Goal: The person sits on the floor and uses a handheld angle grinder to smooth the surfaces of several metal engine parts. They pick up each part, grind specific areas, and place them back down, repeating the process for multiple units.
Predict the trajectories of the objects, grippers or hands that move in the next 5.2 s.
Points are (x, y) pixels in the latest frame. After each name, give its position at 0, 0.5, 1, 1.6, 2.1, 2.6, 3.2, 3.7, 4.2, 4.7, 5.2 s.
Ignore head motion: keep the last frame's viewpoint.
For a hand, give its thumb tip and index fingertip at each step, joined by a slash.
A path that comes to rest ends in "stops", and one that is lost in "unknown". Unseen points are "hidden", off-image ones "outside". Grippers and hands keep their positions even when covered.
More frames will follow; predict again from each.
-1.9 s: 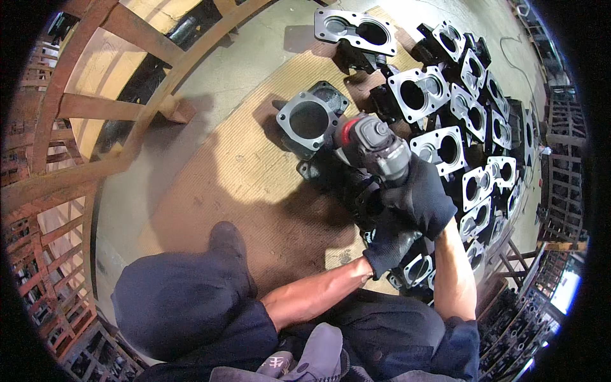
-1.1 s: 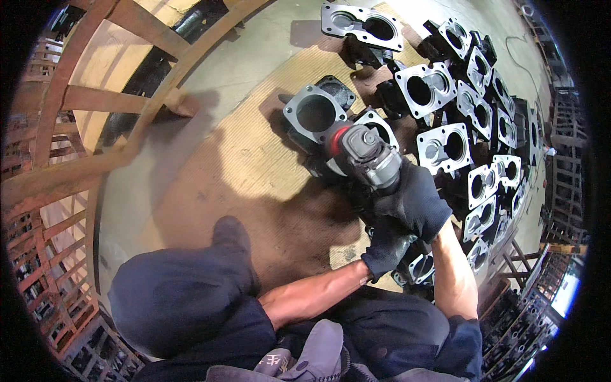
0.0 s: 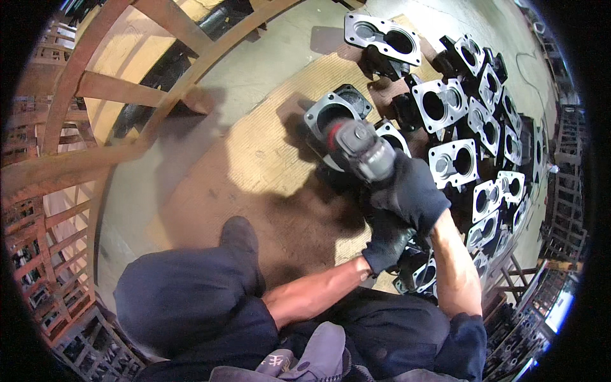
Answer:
angle grinder: (365, 153) (381, 142) (461, 191) (491, 220) (495, 358) outside outside (406, 366) (388, 358) stops
left hand: (416, 230)/(411, 213) (417, 223)/(416, 214) (434, 265)/(438, 244) (446, 310)/(448, 283) outside outside (415, 378)/(420, 364) outside/(426, 381) outside/(438, 370) outside (332, 269)/(321, 232)
right hand: (373, 195)/(385, 165) (386, 180)/(392, 155) (436, 230)/(442, 213) (482, 258)/(469, 232) outside/(474, 366) outside outside (394, 363)/(391, 359) (376, 354)/(368, 350) (408, 354)/(402, 349) (326, 158)/(327, 171)

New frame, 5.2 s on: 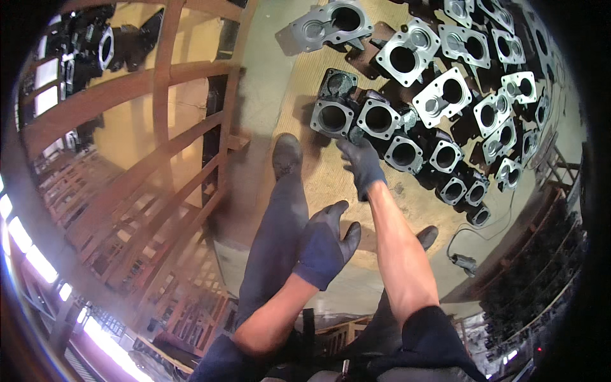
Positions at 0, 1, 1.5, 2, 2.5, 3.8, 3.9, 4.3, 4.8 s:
flanged metal casting: (333, 111) (339, 176) (431, 281) (452, 302) (453, 311) (465, 309) (466, 310) (460, 309) (383, 281)
left hand: (354, 226)/(343, 206) (294, 162)/(309, 152) (413, 271)/(424, 259) (426, 274)/(439, 264) (442, 281)/(454, 277) (459, 255)/(469, 256) (458, 260)/(467, 261) (446, 270)/(454, 263) (371, 266)/(378, 270)
right hand: (338, 142)/(347, 140) (354, 198)/(345, 212) (468, 263)/(450, 255) (488, 305)/(475, 298) (486, 320)/(480, 314) (478, 333)/(480, 318) (478, 333)/(479, 319) (471, 328)/(473, 305) (387, 277)/(382, 271)

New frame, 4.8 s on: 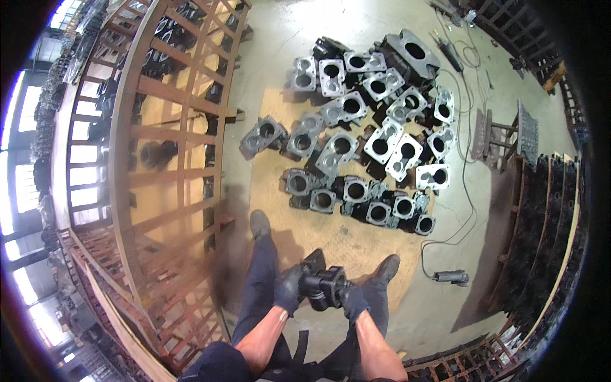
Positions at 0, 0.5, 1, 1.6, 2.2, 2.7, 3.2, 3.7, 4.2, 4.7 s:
flanged metal casting: (321, 283) (267, 229) (259, 192) (263, 180) stops
left hand: (301, 267)/(308, 270) (244, 232)/(252, 232) (269, 262)/(269, 254) (277, 261)/(277, 254) (285, 273)/(286, 267) (352, 291)/(352, 284) (402, 254)/(393, 244) (433, 231)/(433, 212) (430, 213)/(430, 202) (421, 216)/(423, 208)
right hand: (336, 289)/(332, 286) (274, 232)/(282, 234) (265, 197)/(272, 197) (270, 184)/(273, 184) (341, 267)/(341, 270) (397, 288)/(394, 294) (438, 255)/(437, 256) (438, 219)/(432, 221) (444, 223)/(436, 220) (446, 227)/(443, 226)

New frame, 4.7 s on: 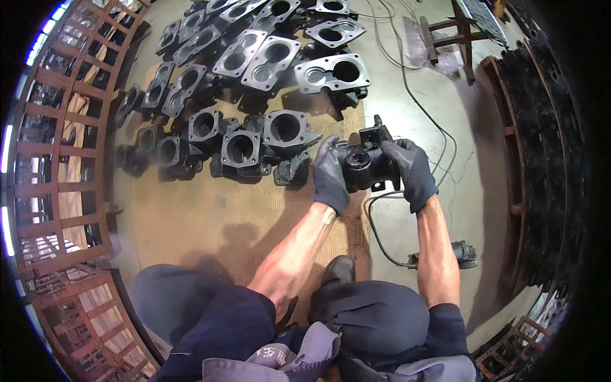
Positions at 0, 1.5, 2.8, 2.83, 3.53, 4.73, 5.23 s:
flanged metal casting: (242, 150) (237, 149) (244, 162) (243, 165) (204, 205) stops
flanged metal casting: (287, 134) (287, 134) (287, 134) (287, 134) (303, 158) (297, 138) (288, 131)
flanged metal casting: (368, 160) (351, 162) (353, 183) stops
left hand: (333, 145)/(335, 134) (283, 164)/(278, 155) (253, 188)/(245, 179) (251, 193)/(244, 185) (297, 182)/(296, 155) (268, 132)/(279, 135) (288, 134)/(272, 129)
right hand: (384, 144)/(384, 151) (324, 198)/(341, 186) (305, 132)/(320, 121) (302, 134)/(316, 124) (310, 144)/(319, 131) (299, 116)/(309, 116) (297, 123)/(316, 126)

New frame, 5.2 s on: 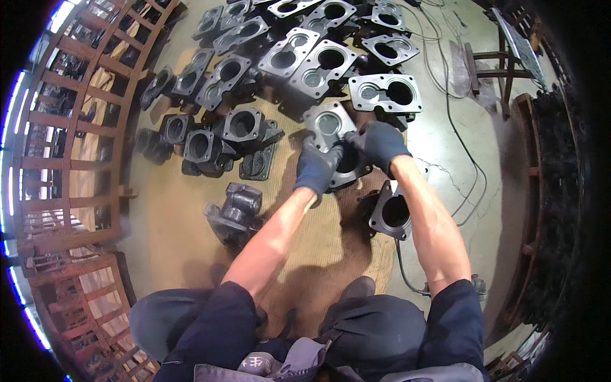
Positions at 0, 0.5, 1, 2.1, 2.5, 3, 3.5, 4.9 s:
flanged metal casting: (202, 149) (202, 149) (202, 149) (202, 149) (202, 149) (202, 149) (202, 149) (201, 208)
flanged metal casting: (246, 130) (246, 130) (246, 130) (255, 126) (257, 137) (270, 153) (272, 160) (261, 163)
flanged metal casting: (236, 214) (236, 214) (238, 213) (261, 231) stops
flanged metal casting: (336, 143) (346, 174) (314, 189) stops
left hand: (335, 145)/(316, 137) (339, 176)/(326, 166) (226, 230)/(214, 201) (248, 198)/(247, 188) (266, 170)/(271, 163) (286, 172)/(278, 153) (267, 156)/(264, 130) (197, 182)/(190, 161)
right hand: (347, 136)/(363, 141) (363, 164)/(377, 165) (288, 148)/(302, 139) (250, 141)/(263, 132) (267, 109)/(276, 114) (312, 110)/(315, 117) (289, 155)/(298, 149) (249, 137)/(261, 122)

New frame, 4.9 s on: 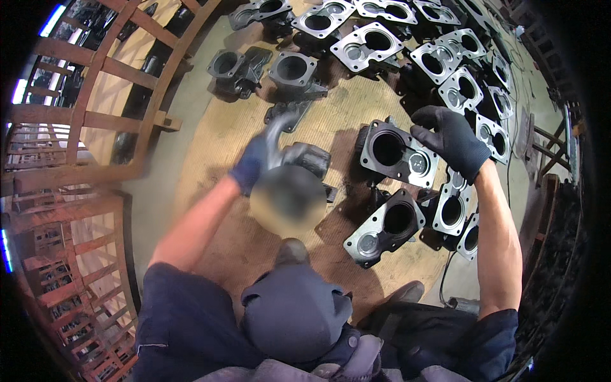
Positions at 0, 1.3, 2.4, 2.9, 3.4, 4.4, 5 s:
flanged metal casting: (235, 73) (235, 73) (235, 73) (235, 73) (233, 68) (223, 188) (229, 180)
flanged metal casting: (293, 78) (285, 91) (295, 88) (266, 96) (272, 100) stops
flanged metal casting: (298, 177) (309, 154) stops
left hand: (306, 144)/(297, 114) (293, 63)/(286, 57) (292, 74)/(283, 66) (248, 104)/(253, 104) (244, 78)/(231, 66) (245, 169)/(231, 162) (224, 185)/(196, 168)
right hand: (415, 130)/(419, 118) (397, 127)/(402, 121) (398, 127)/(401, 121) (383, 119)/(384, 113) (324, 93)/(328, 85) (386, 84)/(390, 81) (448, 114)/(450, 106)

